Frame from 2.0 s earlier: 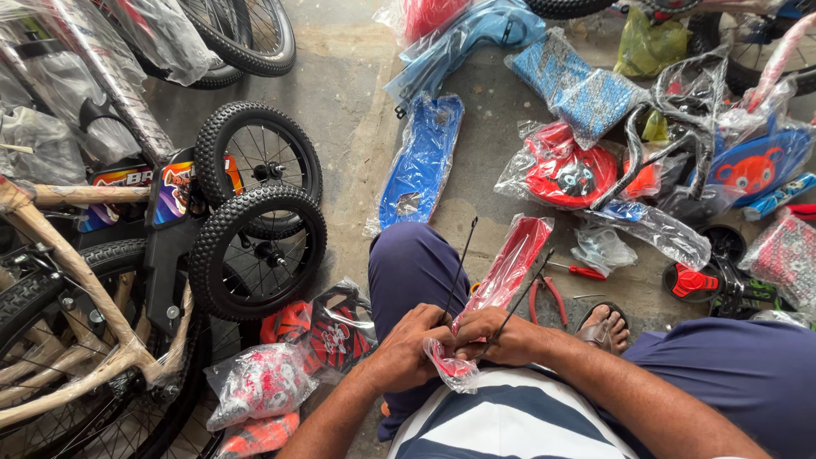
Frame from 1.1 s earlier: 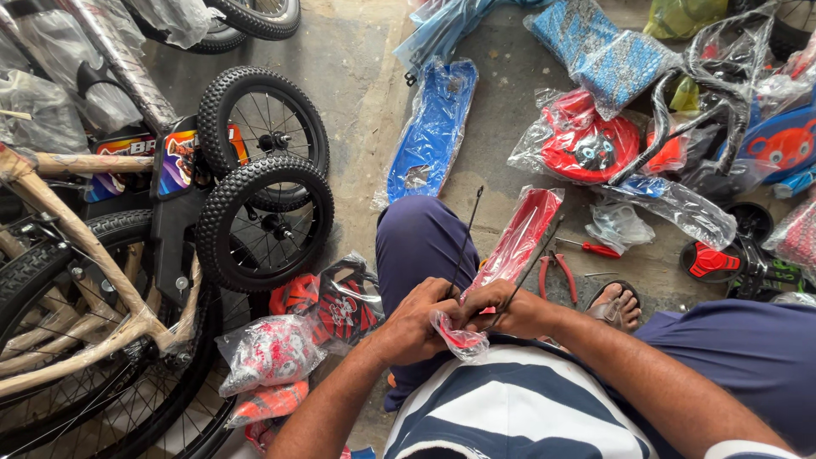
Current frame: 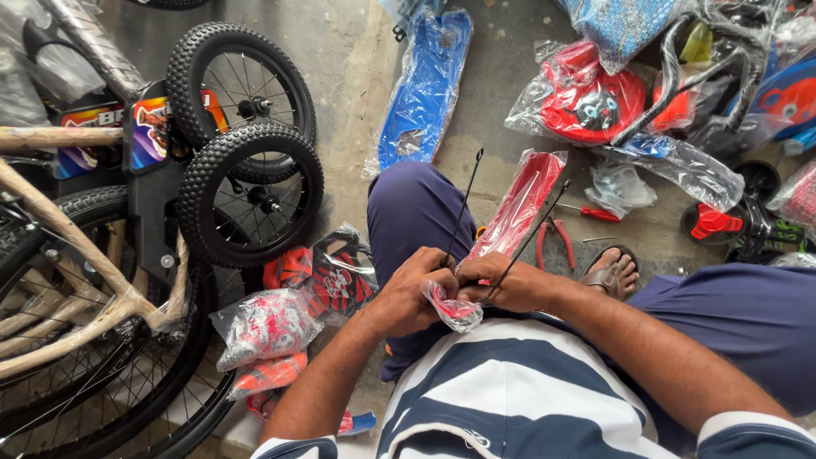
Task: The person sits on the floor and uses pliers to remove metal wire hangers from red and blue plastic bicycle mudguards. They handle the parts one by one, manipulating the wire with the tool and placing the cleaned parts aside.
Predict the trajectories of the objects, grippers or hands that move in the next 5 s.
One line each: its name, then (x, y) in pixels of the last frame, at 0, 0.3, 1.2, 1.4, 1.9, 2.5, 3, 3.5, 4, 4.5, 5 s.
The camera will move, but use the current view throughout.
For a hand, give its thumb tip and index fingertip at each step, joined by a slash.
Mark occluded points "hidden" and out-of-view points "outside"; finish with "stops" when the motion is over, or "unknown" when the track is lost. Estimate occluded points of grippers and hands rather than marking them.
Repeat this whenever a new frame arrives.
red plastic-wrapped mudguard with wire stay: (507, 227) (507, 228) (515, 208) (520, 207) (497, 216) (476, 219) (482, 253) (501, 244) (514, 244) (519, 250) (518, 256)
red-handled pliers: (551, 233) (551, 233) (551, 233) (551, 233) (551, 233) (547, 240) (620, 206) (564, 282) (509, 268) (513, 287) (515, 290)
left hand: (457, 308)/(453, 291) (457, 311)/(455, 291) (469, 286)/(489, 239) (498, 272)/(486, 201) (482, 214)/(466, 161) (450, 221)/(446, 173) (450, 238)/(454, 199) (466, 266)/(464, 210) (475, 290)/(469, 241) (478, 293)/(476, 244) (478, 294)/(476, 249)
right hand: (463, 302)/(462, 293) (461, 304)/(459, 296) (503, 260)/(487, 228) (489, 255)/(485, 232) (509, 246)/(521, 235) (560, 252)/(565, 249) (595, 214)/(597, 213) (576, 327)/(561, 299) (524, 315)/(522, 279) (534, 343)/(529, 328) (521, 344)/(534, 343)

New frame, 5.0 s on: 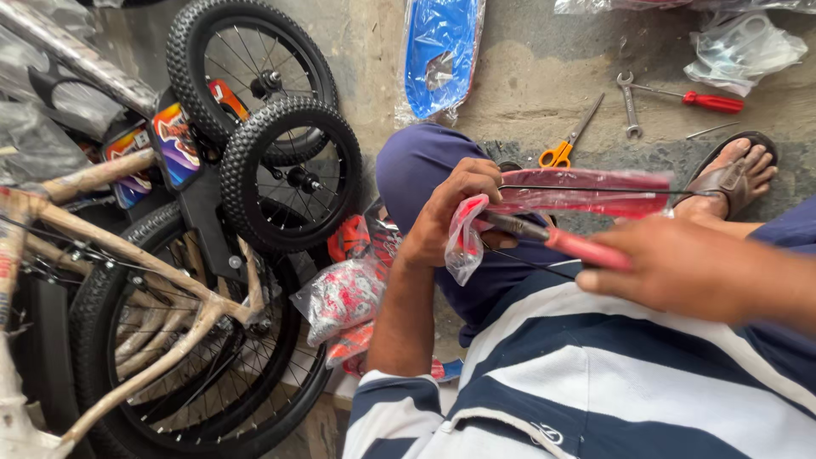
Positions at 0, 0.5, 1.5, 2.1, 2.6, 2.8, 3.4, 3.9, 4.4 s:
red plastic-wrapped mudguard with wire stay: (555, 194) (551, 178) (535, 194) (519, 206) (516, 196) (518, 197) (529, 210) (526, 201) (527, 203)
red-handled pliers: (555, 238) (542, 224) (538, 225) (504, 238) (501, 226) (511, 228) (530, 242) (521, 231) (524, 230)
left hand: (512, 248)/(495, 200) (510, 247)/(490, 198) (498, 252)/(481, 199) (480, 260)/(459, 200) (484, 263)/(463, 208) (488, 260)/(464, 208) (491, 259)/(473, 204) stops
right hand: (577, 294)/(601, 284) (609, 244)/(609, 213) (589, 265)/(559, 230) (552, 283)/(529, 236) (553, 265)/(561, 223) (564, 266)/(565, 227) (584, 296)/(576, 274) (573, 267)/(580, 240) (588, 277)/(580, 242)

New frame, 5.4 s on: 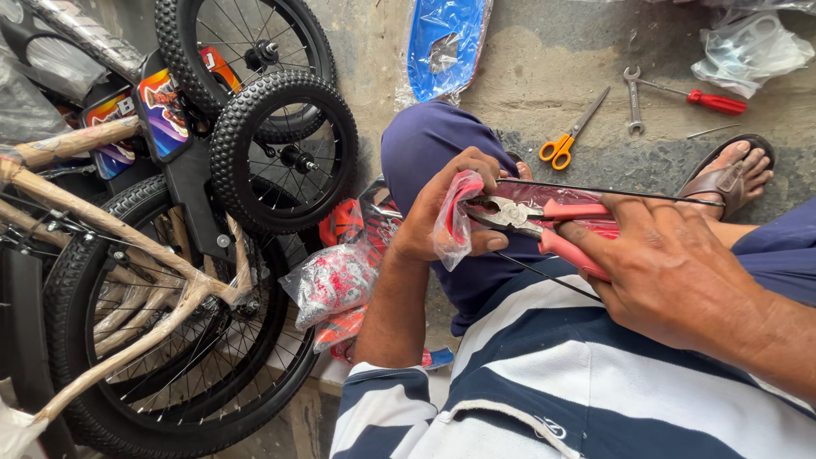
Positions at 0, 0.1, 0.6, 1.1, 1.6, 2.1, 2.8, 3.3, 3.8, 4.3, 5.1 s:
red plastic-wrapped mudguard with wire stay: (542, 198) (545, 200) (550, 201) (531, 126) (677, 30) (587, 70) (564, 93) (642, 56) (627, 57) (581, 72) (615, 16)
red-handled pliers: (541, 223) (541, 227) (549, 230) (725, 117) (614, 181) stops
left hand: (505, 250)/(493, 191) (506, 252)/(495, 193) (515, 248)/(500, 190) (393, 123)/(394, 115) (457, 96)/(503, 102) (553, 95)/(570, 64) (554, 92)/(555, 70) (635, 131)/(659, 107) (623, 141)/(646, 123) (590, 121)/(601, 99) (595, 120)/(591, 48)
right hand: (573, 268)/(566, 231) (595, 274)/(587, 249) (608, 288)/(585, 251) (690, 143)/(690, 139) (720, 56)/(657, 45) (584, 164)/(597, 118) (563, 175)/(635, 100) (623, 159)/(686, 72) (618, 165)/(670, 67) (587, 180)/(632, 83) (604, 148)/(674, 35)

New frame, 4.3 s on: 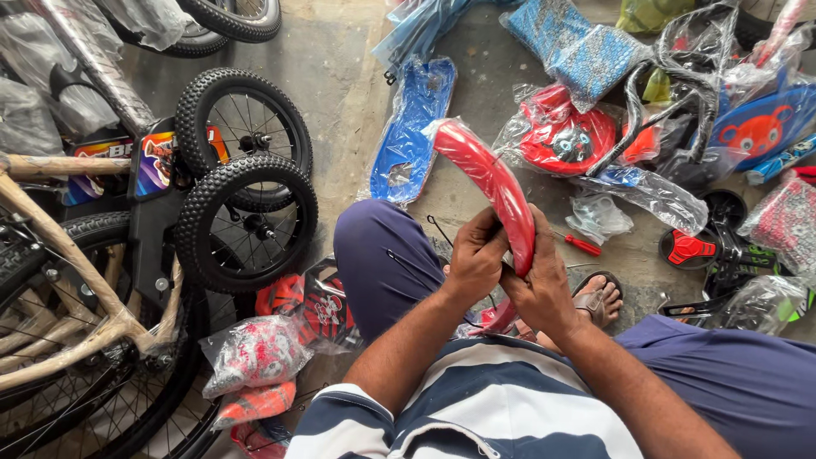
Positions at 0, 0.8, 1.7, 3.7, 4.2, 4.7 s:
red plastic-wrapped mudguard with wire stay: (507, 198) (526, 168) (512, 181) (300, 364) (318, 368) (291, 397)
left hand: (511, 229)/(518, 217) (518, 215)/(517, 179) (532, 243)/(543, 226) (336, 367)/(321, 362) (333, 380)/(315, 380) (280, 404)/(259, 420)
right hand: (508, 268)/(535, 207) (519, 245)/(556, 185) (516, 266)/(542, 198) unknown

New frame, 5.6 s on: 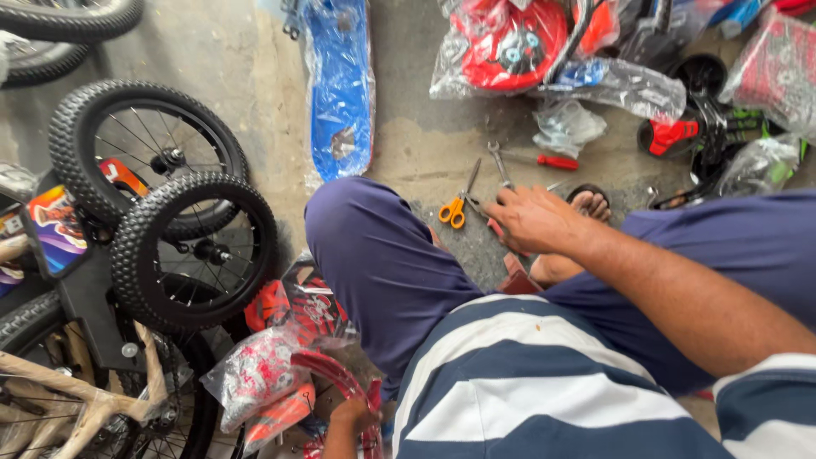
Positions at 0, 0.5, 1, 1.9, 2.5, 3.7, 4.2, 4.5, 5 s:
red plastic-wrapped mudguard with wire stay: (347, 382) (298, 368) stops
small blue mudguard: (592, 75) (592, 75) (592, 75) (578, 127) (434, 209) (556, 99) (512, 159) (488, 200) (417, 152)
clear plastic sleeve: (634, 88) (634, 88) (634, 88) (781, 77) (361, 77) (525, 239) (498, 255) stops
left hand: (388, 413)/(371, 404) (318, 288)/(306, 282) (466, 158)/(456, 133) (461, 198)/(448, 164) (468, 161)/(474, 149) (477, 257)/(468, 229) (501, 198)/(498, 171) (464, 225)/(477, 192) (449, 152)/(450, 109)
right hand: (502, 237)/(494, 213) (508, 259)/(495, 227) (579, 117)/(604, 89) (640, 127)/(634, 103) (499, 196)/(507, 157) (540, 159)/(572, 118) (532, 145)/(527, 130) (535, 179)/(532, 133) (448, 190)/(474, 137)

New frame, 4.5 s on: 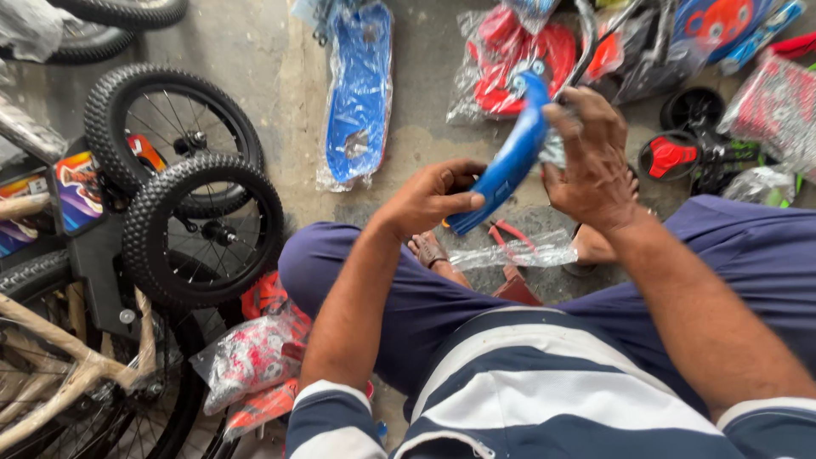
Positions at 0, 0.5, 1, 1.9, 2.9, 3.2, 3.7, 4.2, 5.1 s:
small blue mudguard: (514, 159) (448, 118) (447, 108) (462, 122) (454, 120) (463, 100) (475, 122) (500, 148) (501, 145)
red-handled screwdriver: (557, 168) (557, 168) (549, 169) (533, 130) (509, 228) (509, 235) (528, 158) (613, 81) (570, 98)
left hand: (480, 202)/(493, 174) (473, 126)/(475, 90) (436, 107)/(477, 122) (490, 139)/(493, 138) (479, 128)/(476, 120) (491, 130)/(484, 119) (502, 141)/(490, 128) (517, 176)/(520, 150) (523, 182)/(510, 162)
right hand: (551, 163)/(554, 112) (466, 170)/(495, 120) (542, 195)/(542, 179) (543, 114)/(543, 113) (529, 214)/(525, 208) (534, 248)/(530, 245) (535, 173)/(533, 149) (730, 4)/(663, 21) (648, 30)/(605, 52)

